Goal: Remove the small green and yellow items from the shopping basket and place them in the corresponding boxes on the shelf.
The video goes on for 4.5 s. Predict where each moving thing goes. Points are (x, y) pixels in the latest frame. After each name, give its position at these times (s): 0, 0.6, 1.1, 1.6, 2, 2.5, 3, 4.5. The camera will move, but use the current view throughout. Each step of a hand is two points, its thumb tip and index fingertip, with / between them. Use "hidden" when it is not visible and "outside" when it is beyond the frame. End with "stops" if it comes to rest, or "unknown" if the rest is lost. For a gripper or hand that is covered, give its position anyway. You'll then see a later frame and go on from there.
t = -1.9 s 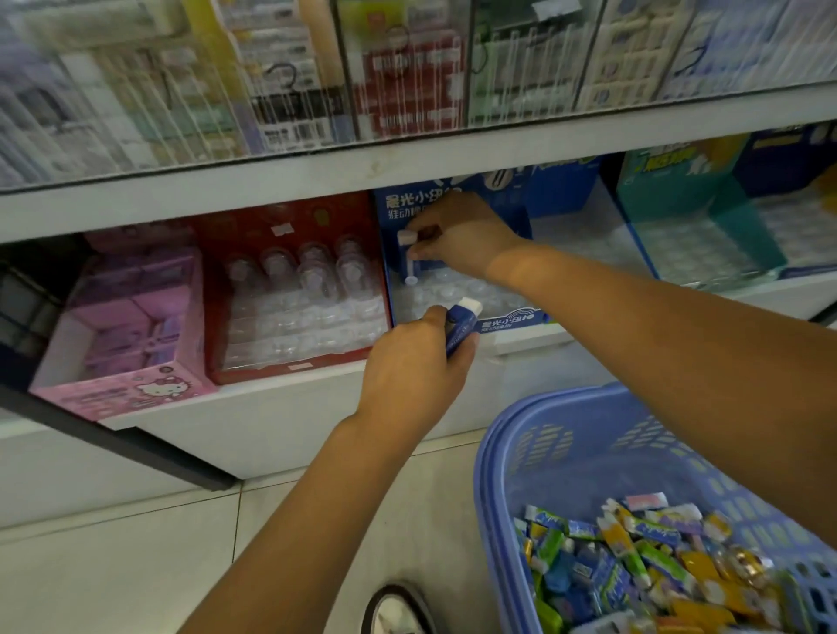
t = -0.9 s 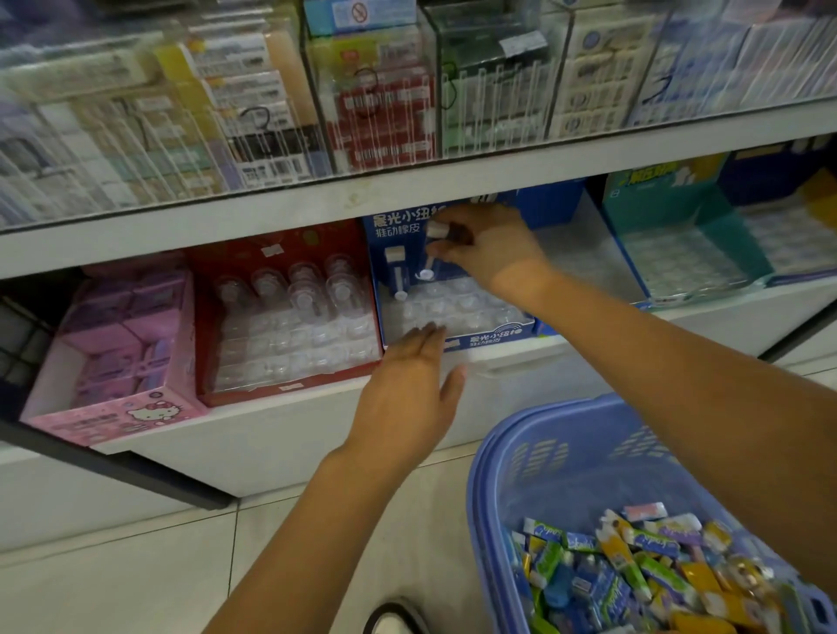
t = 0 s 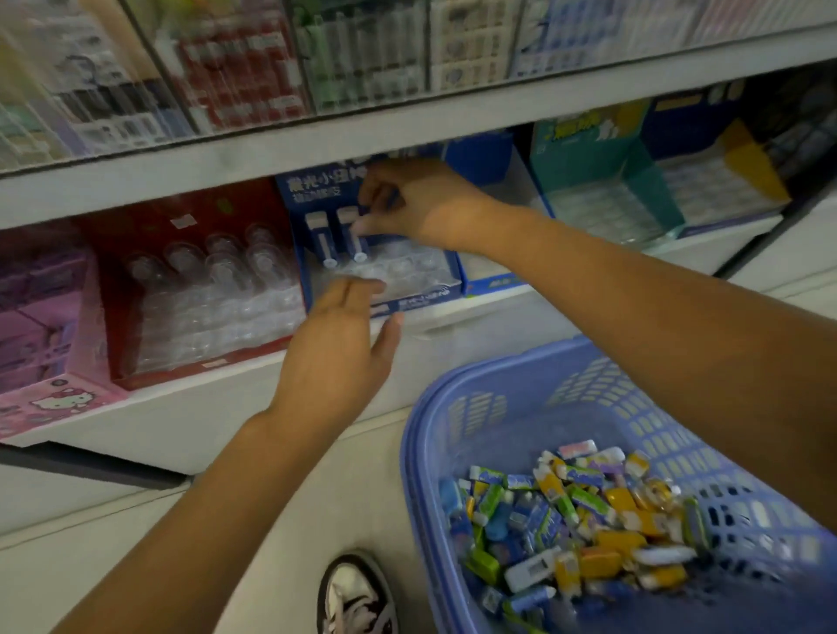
white tube-shaped eraser: (532, 570) (532, 570) (532, 570) (532, 570) (554, 527) (588, 462) (488, 315) (383, 225)
lime green eraser case: hidden hidden hidden hidden (602, 475) (636, 418) (544, 281) (533, 220)
left hand: (397, 311)/(383, 284) (567, 530)/(561, 525) (556, 570)/(530, 536) (514, 540)/(503, 532) (547, 566)/(509, 551) (577, 461)/(586, 480) (471, 330)/(489, 329) (531, 222)/(553, 244)
right hand: (357, 223)/(370, 209) (692, 518)/(692, 522) (693, 509)/(679, 498) (619, 443)/(633, 431) (600, 466)/(608, 468) (612, 431)/(615, 430) (498, 302)/(499, 289) (540, 186)/(499, 195)

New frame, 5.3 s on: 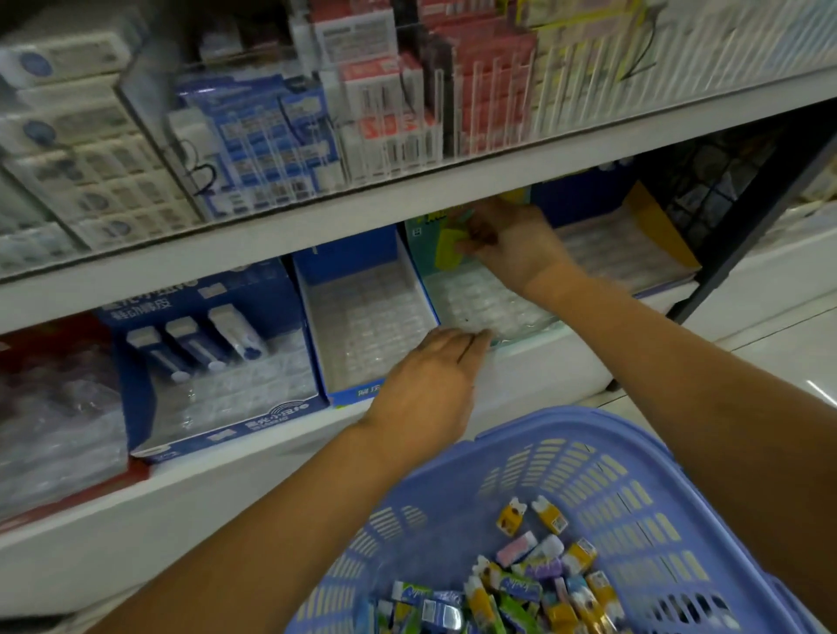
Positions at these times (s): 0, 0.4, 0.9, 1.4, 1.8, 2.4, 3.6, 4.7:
lime green eraser case: (451, 247) (433, 257) stops
green and blue Kada eraser: hidden hidden hidden hidden hidden (514, 591) (394, 289) (320, 281)
left hand: (471, 373)/(491, 314) (482, 381)/(491, 320) (483, 382)/(491, 321) (460, 558)/(440, 584) outside/(436, 615) outside/(424, 611) (364, 398)/(345, 396) (377, 387)/(352, 404)
right hand: (459, 245)/(453, 216) (442, 250)/(427, 236) (455, 246)/(426, 231) (524, 431)/(527, 432) (529, 633)/outside (509, 617)/(506, 608) (399, 288)/(401, 266) (324, 272)/(321, 248)

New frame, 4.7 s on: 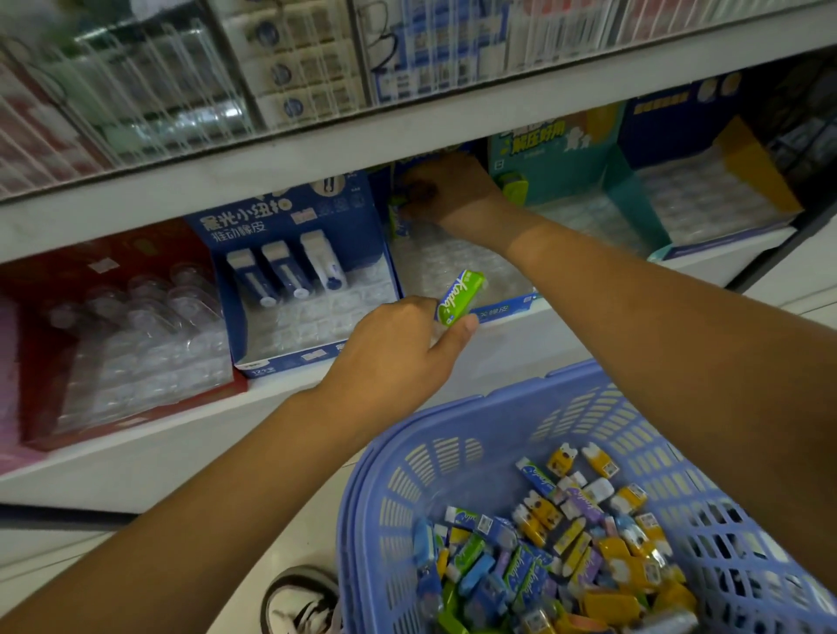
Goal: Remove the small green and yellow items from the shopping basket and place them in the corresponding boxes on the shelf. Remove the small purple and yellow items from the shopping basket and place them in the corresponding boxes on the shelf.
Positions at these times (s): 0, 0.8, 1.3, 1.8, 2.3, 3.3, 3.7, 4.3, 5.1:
green and blue Kada eraser: (459, 298) (464, 243) (461, 192) (399, 184) (390, 186) (394, 198) stops
small gray-purple eraser: hidden hidden hidden hidden hidden hidden (478, 523) (585, 451) (643, 152)
green and blue Kada eraser: hidden hidden hidden hidden hidden hidden hidden (523, 463) (610, 243)
left hand: (473, 311)/(440, 330) (447, 263)/(466, 290) (461, 275)/(470, 269) (482, 360)/(463, 273) (482, 363)/(463, 277) (482, 557)/(475, 531) (463, 543)/(461, 562) (537, 446)/(548, 463) (631, 228)/(605, 267)
right hand: (404, 206)/(399, 182) (481, 248)/(472, 204) (482, 186)/(479, 167) (402, 175)/(405, 162) (397, 188)/(398, 182) (565, 543)/(563, 518) (494, 532)/(484, 496) (587, 443)/(555, 450) (665, 127)/(656, 144)

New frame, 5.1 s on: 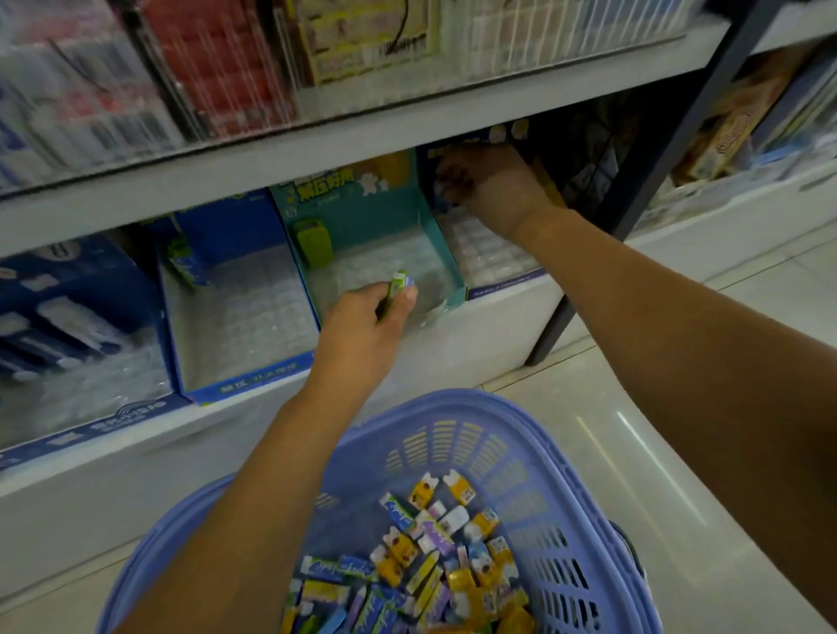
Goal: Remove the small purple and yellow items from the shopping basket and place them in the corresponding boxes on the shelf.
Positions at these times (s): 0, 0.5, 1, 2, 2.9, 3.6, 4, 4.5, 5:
green and blue Kada eraser: (396, 293) (393, 298) (358, 308) (170, 257) stops
purple and yellow Kada eraser: hidden hidden hidden hidden hidden hidden hidden (388, 517) (304, 414)
purple and yellow Kada eraser: hidden hidden hidden hidden hidden hidden hidden (378, 526) (191, 414)
left hand: (410, 279)/(402, 314) (398, 274)/(416, 294) (353, 290)/(393, 312) (251, 392)/(247, 339) (235, 408)/(251, 385) outside/(354, 592) outside/(357, 573) (369, 494)/(382, 491) (160, 397)/(172, 386)
right hand: (458, 171)/(455, 187) (451, 195)/(443, 186) (402, 262)/(392, 260) (183, 259)/(185, 247) (199, 298)/(185, 252) (433, 594)/(410, 557) (427, 592)/(422, 557) (361, 516)/(378, 534) (290, 357)/(296, 401)

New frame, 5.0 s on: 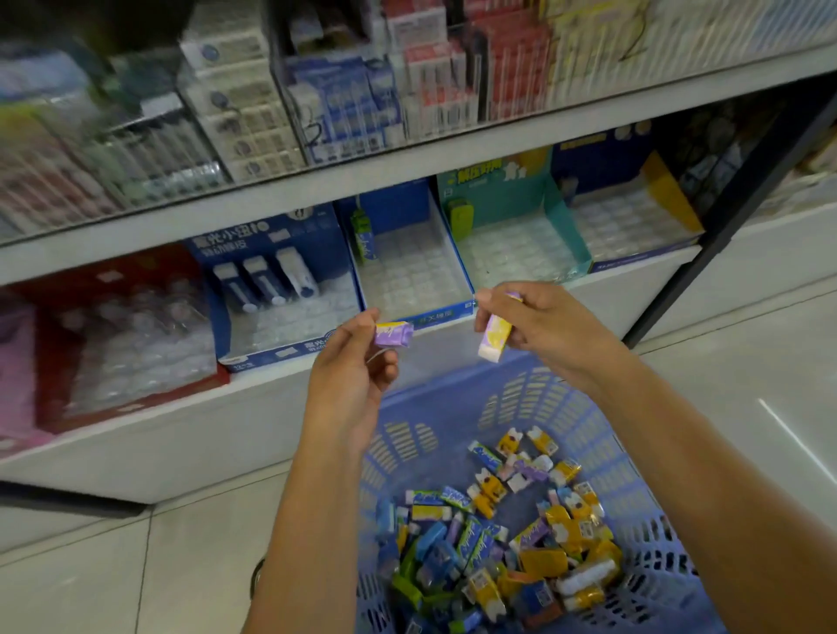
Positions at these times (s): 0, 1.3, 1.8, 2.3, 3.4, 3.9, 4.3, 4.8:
purple and yellow Kada eraser: (497, 331) (380, 218) stops
purple and yellow Kada eraser: (392, 335) (388, 317) (387, 316) (381, 301) hidden (388, 229) stops
left hand: (371, 320)/(382, 312) (386, 313)/(389, 307) (387, 313)/(388, 307) (382, 307)/(374, 290) (440, 335)/(409, 282) (439, 336)/(416, 291) (448, 484)/(446, 494) (464, 559)/(461, 509)
right hand: (476, 293)/(477, 327) (374, 203)/(378, 197) unknown

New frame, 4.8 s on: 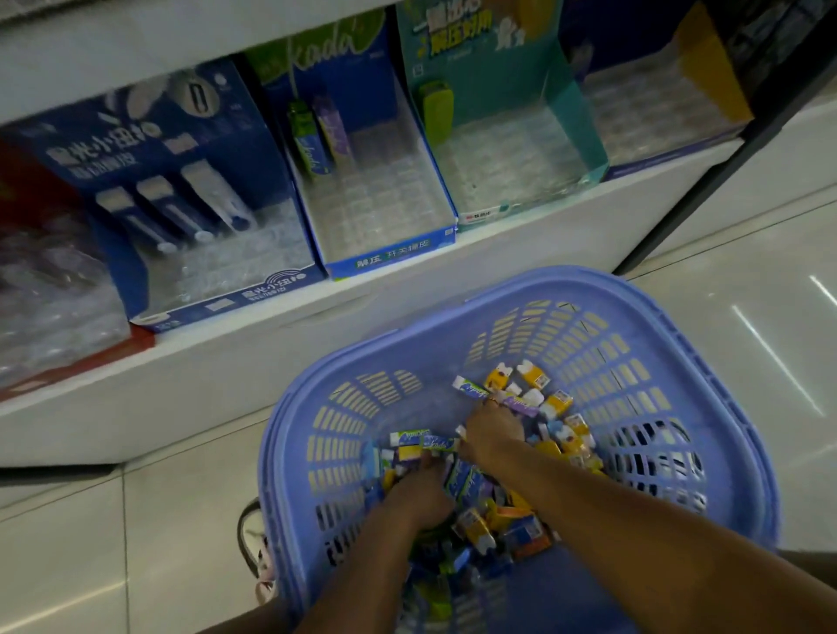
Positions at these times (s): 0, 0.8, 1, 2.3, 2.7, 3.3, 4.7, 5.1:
yellow cartoon dog eraser: hidden (469, 383) (468, 359) (677, 47) (664, 41) stops
yellow cartoon dog eraser: hidden (451, 401) (431, 381) (557, 209) (585, 185) (605, 165) (688, 38) (742, 30)
left hand: (453, 497)/(449, 447) (452, 367)/(460, 386) (425, 333)/(452, 352) (530, 165)/(560, 201) (569, 195)/(585, 173) (591, 199)/(610, 181) (662, 208)/(650, 132) (561, 316)/(564, 341)
right hand: (467, 439)/(486, 392) (446, 413)/(463, 396) (467, 373)/(458, 353) (747, 2)/outside outside (698, 46)/outside (690, 29)/(689, 45) (631, 199)/(640, 215)

